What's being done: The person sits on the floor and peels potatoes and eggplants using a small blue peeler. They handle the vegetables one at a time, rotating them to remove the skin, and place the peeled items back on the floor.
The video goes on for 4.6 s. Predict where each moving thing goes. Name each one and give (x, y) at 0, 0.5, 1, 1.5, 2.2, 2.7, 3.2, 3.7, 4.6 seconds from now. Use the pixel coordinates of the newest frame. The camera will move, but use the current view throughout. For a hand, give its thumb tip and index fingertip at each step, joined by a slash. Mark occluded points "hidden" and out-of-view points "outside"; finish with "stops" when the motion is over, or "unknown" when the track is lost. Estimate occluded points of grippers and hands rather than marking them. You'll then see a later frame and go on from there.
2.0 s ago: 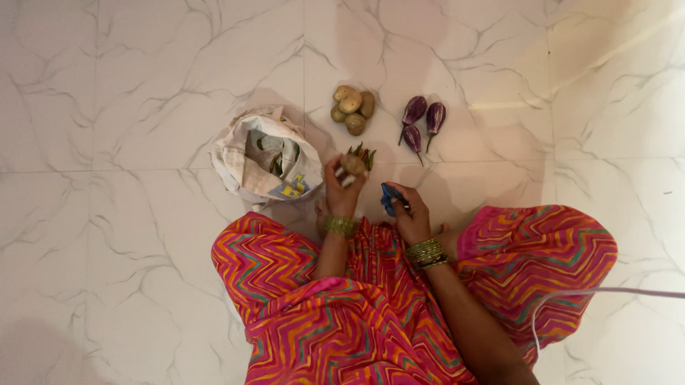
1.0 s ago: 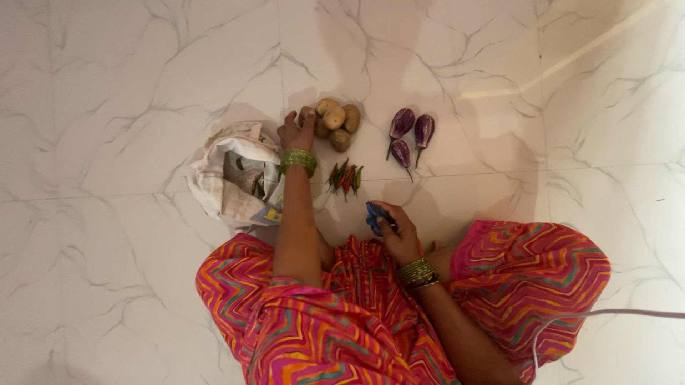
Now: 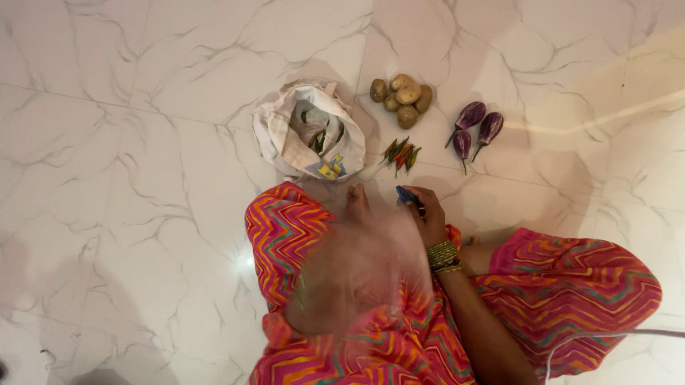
small blue peeler: (408, 198) (408, 201) (411, 202) (410, 203) (410, 202) (425, 199) (420, 199) (424, 199) (429, 204)
white printed cloth bag: (310, 132) (309, 133) (289, 139) (294, 143) (306, 142) stops
left hand: (372, 217)/(389, 217) (293, 144)/(290, 131) (276, 149)/(263, 142) (291, 154)/(279, 139) (306, 161)/(296, 139) (416, 201)/(412, 179) (414, 202)/(410, 179) (422, 206)/(418, 183) (421, 206)/(422, 177)
right hand: (410, 202)/(409, 188) (412, 204)/(410, 189) (414, 202)/(412, 188) (414, 204)/(411, 189) (415, 205)/(413, 190) (425, 200)/(424, 185) (432, 212)/(427, 195) (434, 211)/(430, 194) (437, 215)/(430, 198)

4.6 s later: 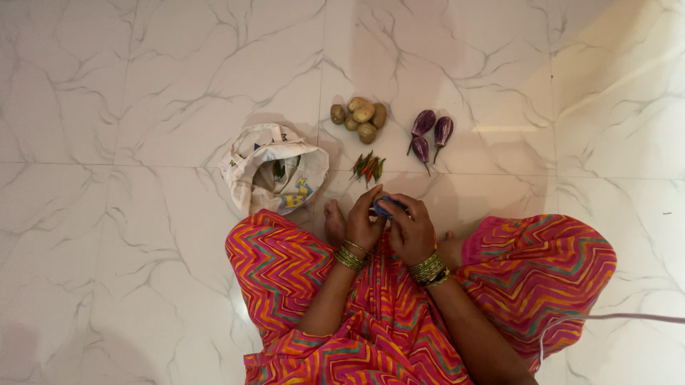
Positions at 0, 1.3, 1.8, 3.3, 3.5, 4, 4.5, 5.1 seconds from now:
oval tan potato: (380, 201) (391, 204) (382, 202) (386, 200) (394, 200) (369, 199) (376, 207) (373, 207)
small blue peeler: (386, 207) (401, 203) (387, 201) (395, 197) (407, 196) (374, 208) (385, 203) (388, 202)
left hand: (386, 211)/(380, 184) (391, 209)/(391, 191) (371, 195)/(388, 191) (386, 203)/(388, 187) (394, 209)/(389, 189) (354, 191)/(369, 184) (364, 192)/(384, 204) (355, 193)/(382, 200)
right hand: (396, 217)/(385, 202) (404, 201)/(404, 188) (394, 210)/(388, 194) (401, 203)/(397, 185) (409, 195)/(406, 182) (387, 220)/(375, 204) (394, 211)/(386, 190) (393, 217)/(381, 196)

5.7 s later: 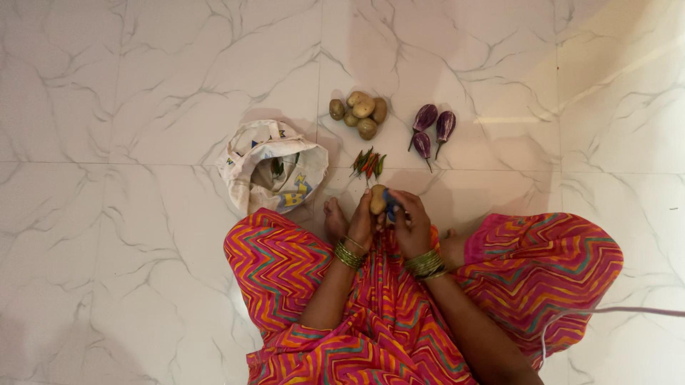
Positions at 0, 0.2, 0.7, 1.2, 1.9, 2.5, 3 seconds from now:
left hand: (366, 189)/(384, 203) (361, 190)/(379, 198) (362, 190)/(385, 191) (359, 188)/(378, 200) (367, 188)/(388, 205) (369, 189)/(388, 179) (370, 194)/(376, 182)
right hand: (396, 207)/(388, 192) (384, 221)/(371, 208) (391, 217)/(381, 200) (391, 213)/(378, 195) (400, 206)/(392, 187) (401, 201)/(396, 188) (398, 202)/(397, 186)

